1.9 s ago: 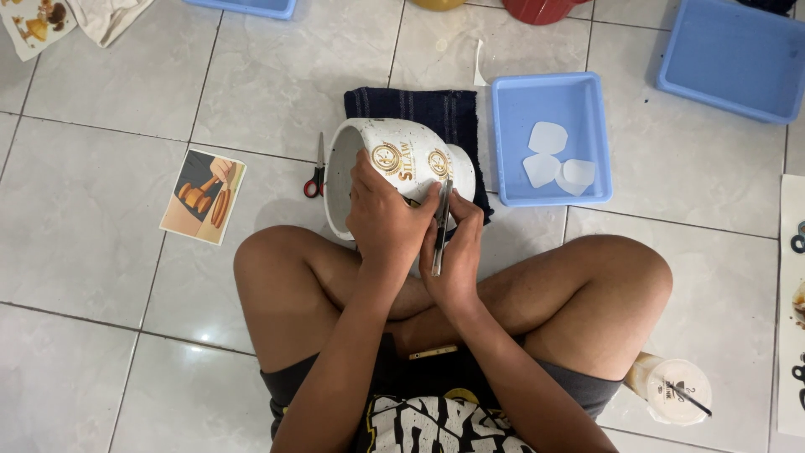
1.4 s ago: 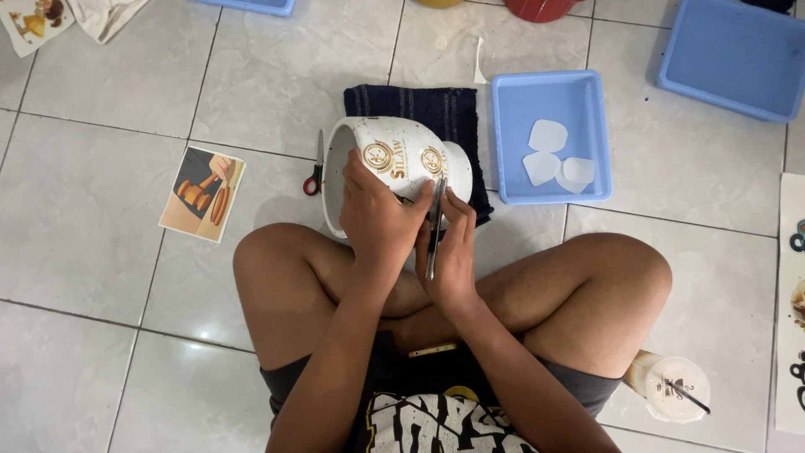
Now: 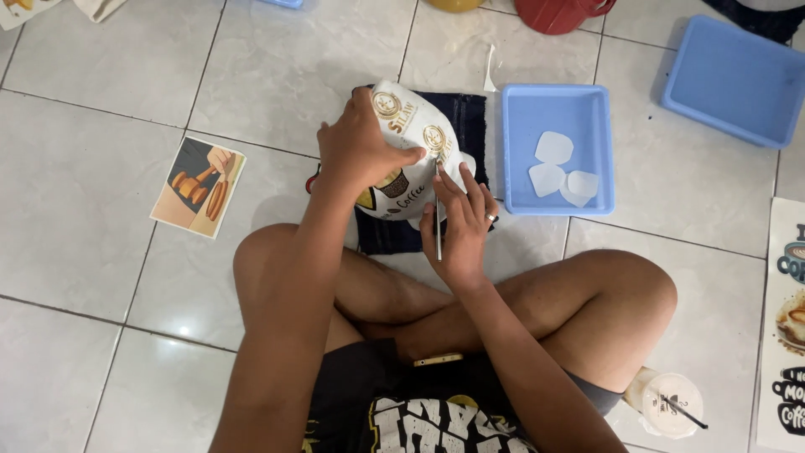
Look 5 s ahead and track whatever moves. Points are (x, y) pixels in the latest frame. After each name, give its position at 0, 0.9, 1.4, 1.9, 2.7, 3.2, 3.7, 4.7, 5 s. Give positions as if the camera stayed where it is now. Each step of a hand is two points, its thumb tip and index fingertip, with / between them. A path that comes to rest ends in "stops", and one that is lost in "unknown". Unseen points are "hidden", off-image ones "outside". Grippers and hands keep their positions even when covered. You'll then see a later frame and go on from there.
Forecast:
slim metal craft knife: (439, 211) (438, 195) (428, 195) (423, 191) (419, 190) (417, 195) (419, 199) (446, 225) (468, 234)
left hand: (418, 156)/(370, 99) (422, 141)/(390, 83) (420, 139)/(388, 83) (419, 140)/(386, 81) (419, 140)/(386, 89) (420, 140)/(385, 92) (419, 139)/(384, 85) (416, 166)/(400, 92) (421, 151)/(429, 67)
right hand: (431, 205)/(432, 180) (433, 184)/(435, 166) (425, 183)/(434, 166) (419, 179)/(432, 168) (413, 178)/(426, 172) (413, 184)/(426, 171) (418, 189)/(425, 171) (441, 212)/(438, 199) (465, 218)/(464, 204)

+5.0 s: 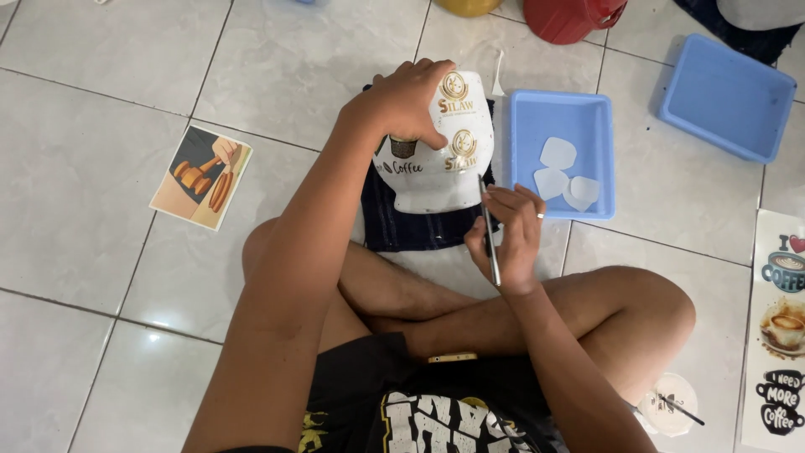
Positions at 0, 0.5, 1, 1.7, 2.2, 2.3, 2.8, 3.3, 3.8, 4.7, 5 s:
slim metal craft knife: (488, 230) (478, 206) (467, 202) (462, 203) (456, 208) (457, 209) (463, 211) (466, 210) (479, 197) (491, 196) (491, 199)
left hand: (440, 148)/(450, 66) (447, 152)/(444, 47) (447, 152)/(451, 49) (446, 152)/(452, 53) (444, 155)/(450, 54) (442, 155)/(448, 55) (435, 159)/(437, 54) (431, 159)/(433, 56) (435, 167)/(429, 54) (443, 168)/(444, 55) (455, 165)/(453, 55)
right hand: (485, 215)/(485, 201) (472, 195)/(472, 181) (461, 191)/(458, 176) (458, 191)/(456, 176) (452, 196)/(450, 181) (452, 195)/(450, 182) (454, 192)/(447, 182) (456, 196)/(446, 184) (466, 192)/(452, 177) (475, 186)/(465, 176) (482, 195)/(481, 176)

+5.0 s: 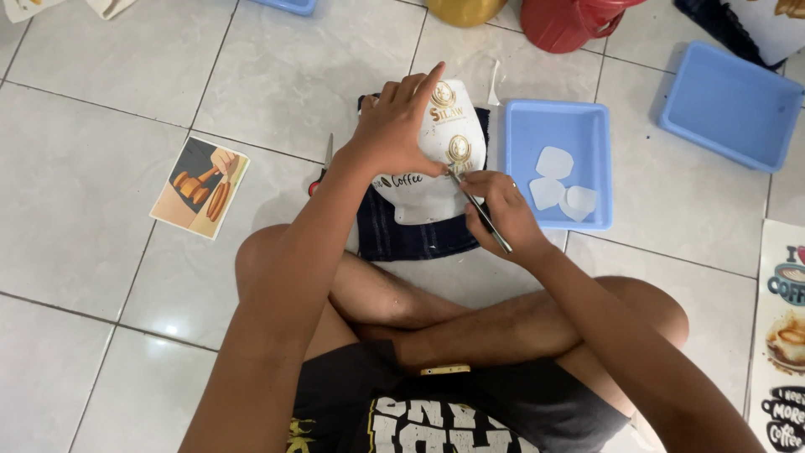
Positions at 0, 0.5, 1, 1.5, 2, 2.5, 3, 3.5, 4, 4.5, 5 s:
white ceramic pot with gold logos and coffee decals: (429, 151) (413, 158) (412, 158) (413, 158) (413, 160) (415, 161) (416, 159) (414, 158) (410, 163) stops
slim metal craft knife: (479, 210) (458, 213) (437, 217) (433, 221) (483, 238) (502, 213) (479, 217) (474, 220) (444, 234) stops
left hand: (445, 175)/(441, 67) (450, 168)/(413, 78) (452, 164)/(409, 76) (450, 165)/(407, 75) (453, 165)/(401, 75) (444, 170)/(390, 77) (447, 176)/(388, 79) (434, 171)/(387, 82) (418, 195)/(400, 86) (414, 199)/(395, 89) (410, 199)/(394, 90)
right hand: (470, 206)/(468, 188) (456, 203)/(459, 190) (434, 209)/(446, 195) (431, 213)/(441, 201) (479, 226)/(490, 212) (498, 203)/(508, 182) (472, 207)/(480, 186) (466, 211)/(472, 190) (436, 225)/(435, 210) (435, 222)/(426, 211) (433, 224)/(423, 214)

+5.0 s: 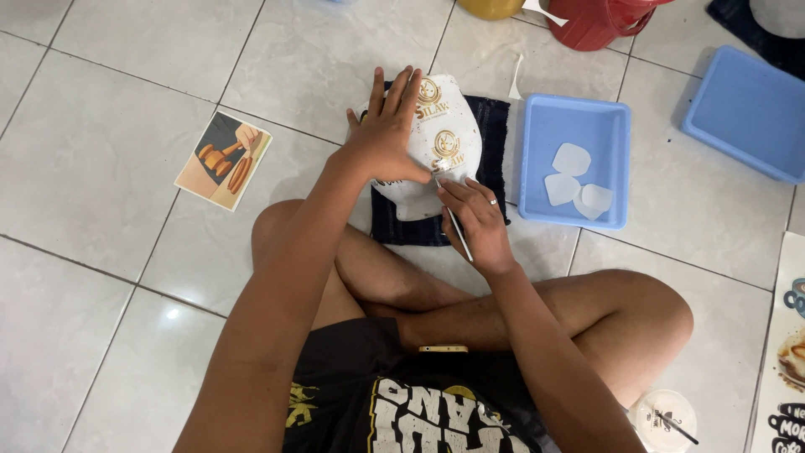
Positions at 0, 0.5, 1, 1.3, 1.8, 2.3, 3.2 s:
slim metal craft knife: (453, 219) (455, 219) (449, 220) (447, 220) (444, 223) (442, 225) (469, 228)
left hand: (426, 179)/(418, 70) (429, 182)/(415, 73) (421, 186)/(401, 77) (414, 185)/(399, 77) (416, 182)/(398, 74) (414, 186)/(398, 75) (441, 169)/(414, 79)
right hand: (447, 205)/(438, 193) (449, 203)/(439, 193) (442, 206)/(430, 195) (440, 209)/(430, 198) (439, 208)/(427, 198) (435, 209)/(425, 199) (462, 217)/(466, 200)

